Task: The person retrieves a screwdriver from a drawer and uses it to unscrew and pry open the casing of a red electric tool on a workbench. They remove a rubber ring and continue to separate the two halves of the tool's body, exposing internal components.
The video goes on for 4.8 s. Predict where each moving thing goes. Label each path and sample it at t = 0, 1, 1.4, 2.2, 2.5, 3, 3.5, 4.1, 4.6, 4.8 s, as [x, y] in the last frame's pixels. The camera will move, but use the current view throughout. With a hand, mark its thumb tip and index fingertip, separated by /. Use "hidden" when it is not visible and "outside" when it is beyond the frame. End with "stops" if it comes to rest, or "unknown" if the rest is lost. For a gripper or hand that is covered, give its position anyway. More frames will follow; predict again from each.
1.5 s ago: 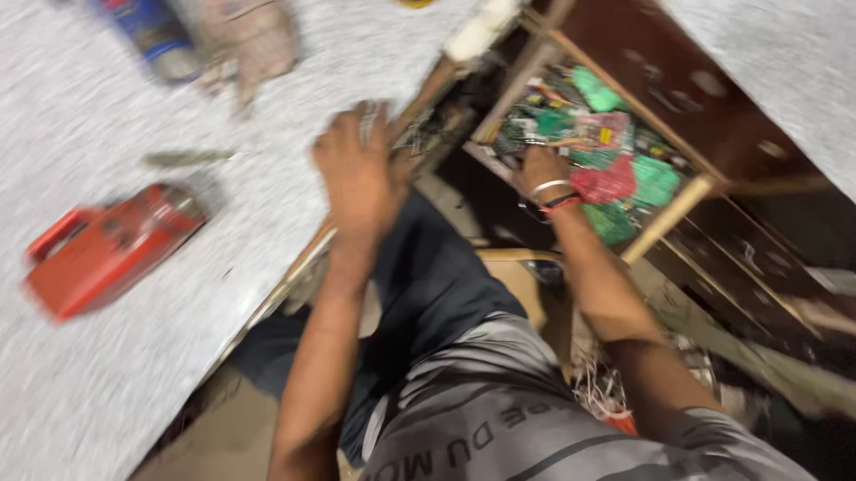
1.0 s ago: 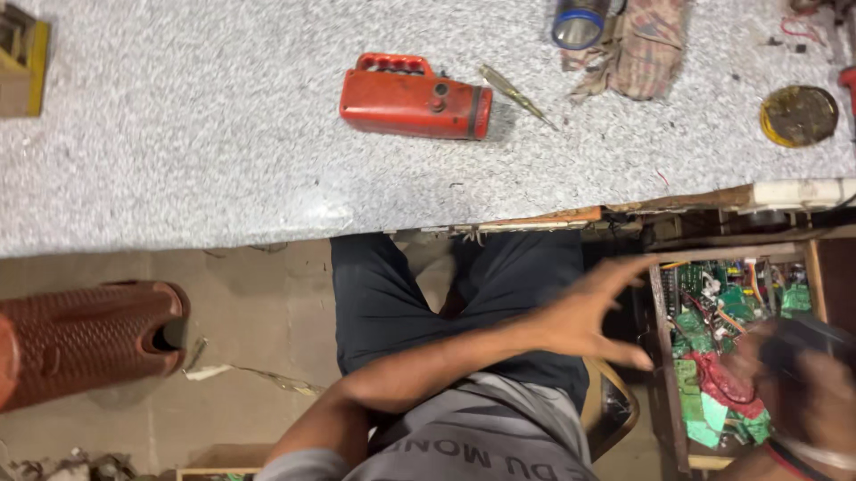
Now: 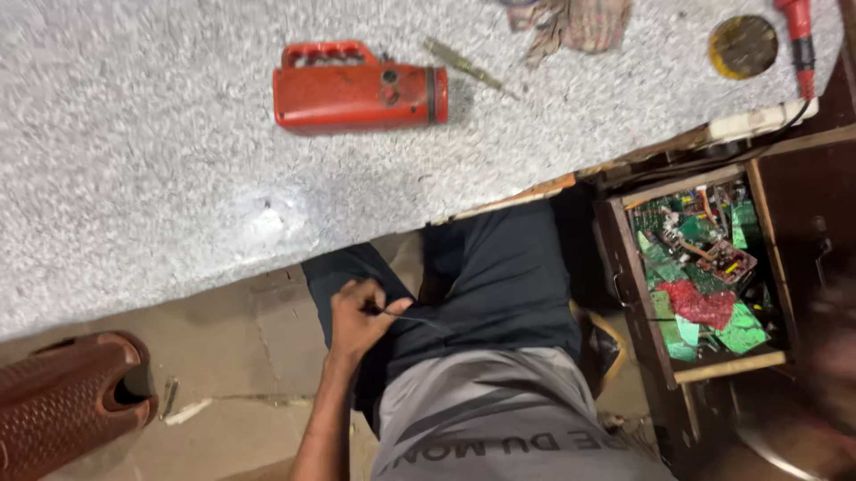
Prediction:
red handheld flashlight: [361, 94] [361, 94] [361, 94] [361, 94] [361, 94] [361, 94] [381, 103] [379, 101] [386, 119] [385, 118]
black charger with cable: [425, 322] [451, 321] [455, 265] [519, 155] [511, 186] [510, 176] [499, 177] [455, 182] [437, 178] [437, 178]
left hand: [412, 300]/[381, 305] [450, 301]/[429, 289] [450, 286]/[453, 240] [487, 198]/[503, 152] [479, 200]/[487, 183] [488, 131]/[462, 83] [415, 140]/[365, 72] [419, 138]/[369, 66] [415, 148]/[378, 96] [416, 145]/[375, 95]

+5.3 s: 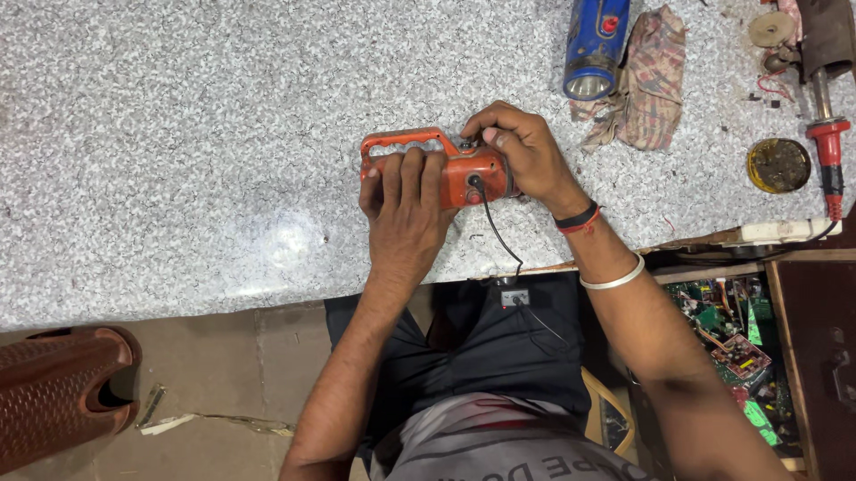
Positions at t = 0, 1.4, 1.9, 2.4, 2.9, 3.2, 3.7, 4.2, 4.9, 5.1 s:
black charger with cable: [510, 253] [510, 253] [510, 253] [510, 253] [510, 253] [510, 253] [510, 253] [521, 236] [532, 237] [529, 246]
left hand: [459, 206]/[437, 154] [461, 199]/[436, 149] [456, 206]/[438, 153] [458, 203]/[438, 154] [461, 202]/[435, 140] stops
right hand: [491, 135]/[468, 134] [505, 132]/[468, 130] [527, 109]/[462, 137] [527, 120]/[462, 136] [563, 119]/[519, 107] [530, 117]/[501, 118] [489, 157]/[471, 126] [484, 155]/[474, 145] [484, 161]/[472, 149] [481, 165]/[470, 149]

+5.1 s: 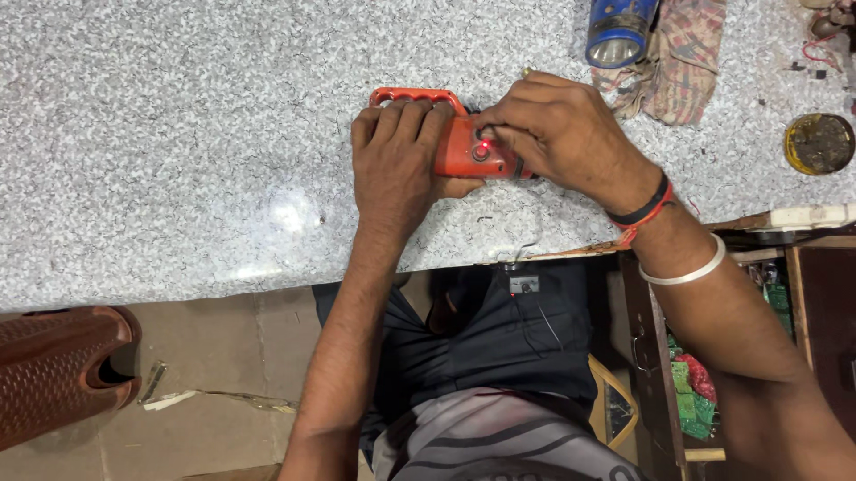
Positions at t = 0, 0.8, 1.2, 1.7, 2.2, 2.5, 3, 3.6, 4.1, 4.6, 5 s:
black charger with cable: [543, 230] [519, 218] [519, 218] [482, 227] [513, 219] [489, 226] [526, 216] [566, 202] [556, 210] stops
left hand: [478, 189]/[444, 104] [474, 192]/[442, 108] [459, 160]/[441, 106] [445, 152]/[440, 109] [440, 146]/[439, 108] [442, 148]/[439, 107] [468, 169]/[441, 109] [475, 185]/[443, 102] [473, 179]/[442, 103] [473, 181]/[441, 107] [464, 165]/[440, 108]
right hand: [493, 139]/[481, 121] [500, 105]/[471, 94] [489, 120]/[473, 99] [486, 143]/[479, 127] [485, 143]/[476, 131] [481, 144]/[477, 129] [490, 135]/[481, 125] [497, 126]/[487, 117] [494, 131]/[478, 123] [492, 135]/[477, 127] [504, 101]/[476, 86]

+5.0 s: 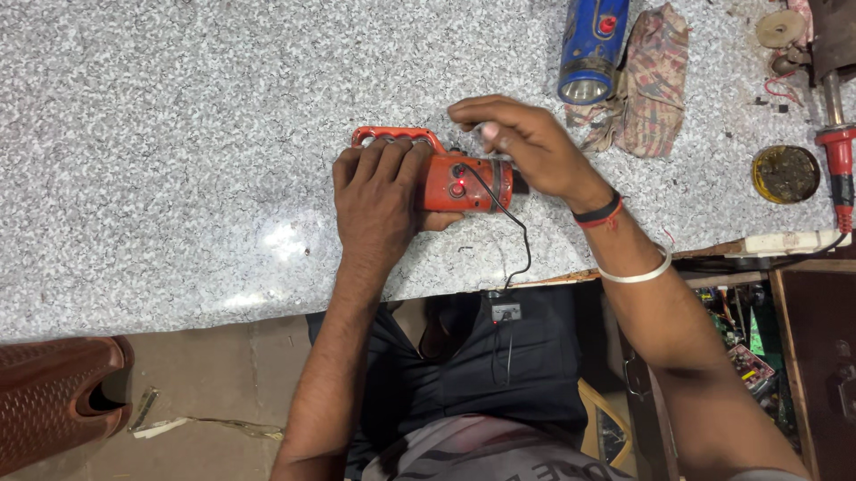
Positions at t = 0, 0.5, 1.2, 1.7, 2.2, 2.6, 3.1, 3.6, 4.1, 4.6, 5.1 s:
red handheld flashlight: [431, 180] [432, 183] [432, 183] [432, 185] [431, 183] [430, 183] [408, 203] [420, 196] [437, 206] stops
black charger with cable: [526, 238] [526, 238] [526, 238] [526, 238] [523, 250] [562, 227] [550, 218] [564, 216] [533, 235] [541, 232] [530, 241]
translucent tester screwdriver: hidden hidden hidden hidden hidden hidden [519, 135] [519, 135] [519, 135] [519, 135] [538, 128]
left hand: [446, 197]/[421, 143] [427, 183]/[422, 146] [436, 185]/[423, 146] [449, 200]/[421, 145] [439, 188]/[421, 144] [434, 183]/[418, 147] [431, 250]/[374, 166] [455, 238]/[396, 166] [462, 226]/[426, 171] [474, 247]/[428, 173] [469, 246]/[434, 180]
right hand: [480, 137]/[455, 123] [493, 139]/[457, 141] [504, 142]/[463, 139] [506, 141]/[464, 140] [468, 176]/[458, 168] [503, 133]/[503, 124] [520, 104]/[516, 92] [520, 126]/[509, 114] [469, 175]/[458, 167] [468, 167]/[459, 164] [456, 143]/[451, 133]

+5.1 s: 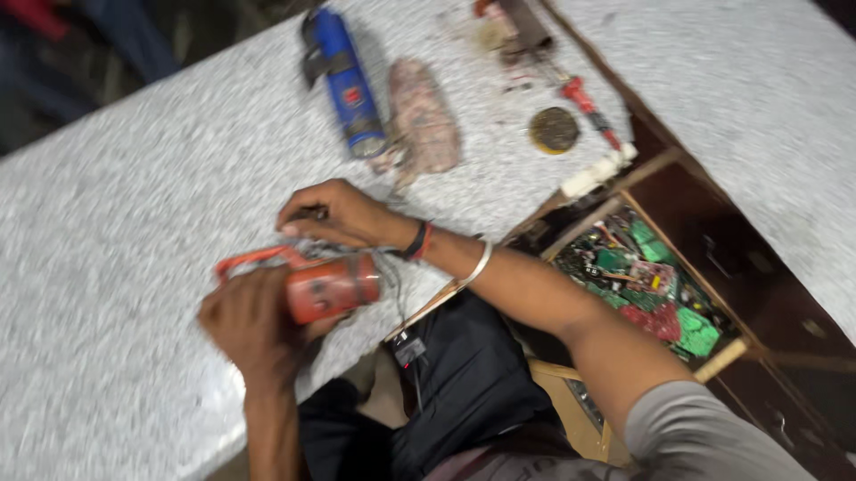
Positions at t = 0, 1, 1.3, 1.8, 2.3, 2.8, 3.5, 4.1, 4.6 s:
red handheld flashlight: [305, 290] [286, 271] [292, 277] stops
black charger with cable: [393, 278] [333, 304] stops
translucent tester screwdriver: [342, 189] [367, 163] [358, 182] [327, 255] [281, 222] [274, 232] hidden hidden hidden
left hand: [346, 309]/[284, 273] [333, 284]/[264, 268] [347, 284]/[275, 281] [351, 288]/[278, 284] [345, 283]/[275, 277] stops
right hand: [291, 231]/[286, 224] [380, 170]/[377, 159] [368, 195]/[390, 126] [337, 247]/[340, 223] [281, 228]/[296, 198] [290, 241]/[295, 217] [268, 182]/[282, 203] [253, 161]/[289, 205] [247, 190]/[293, 211]

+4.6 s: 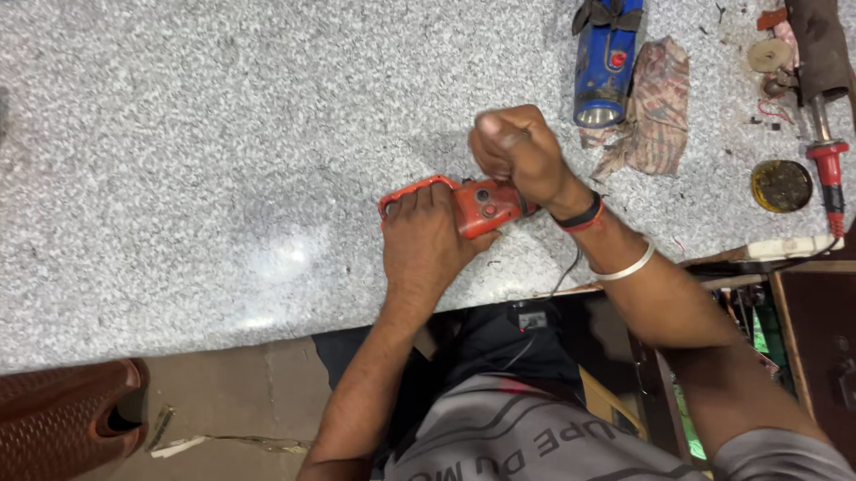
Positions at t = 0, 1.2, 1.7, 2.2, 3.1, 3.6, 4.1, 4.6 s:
red handheld flashlight: [463, 208] [463, 201] [463, 203] [418, 221] [413, 224] [418, 225] [421, 218] [449, 215]
left hand: [498, 237]/[450, 201] [494, 236]/[447, 191] [502, 228]/[451, 184] [496, 178]/[483, 176] [497, 178]/[480, 170] [496, 181]/[482, 176] [488, 186]/[483, 170] [419, 158]/[407, 151]
right hand: [495, 116]/[511, 152] [490, 182]/[495, 150] [494, 181]/[487, 156] [500, 128]/[499, 123] [525, 140]/[501, 155] [482, 157]/[514, 141] [490, 186]/[512, 156] [515, 187]/[517, 176]

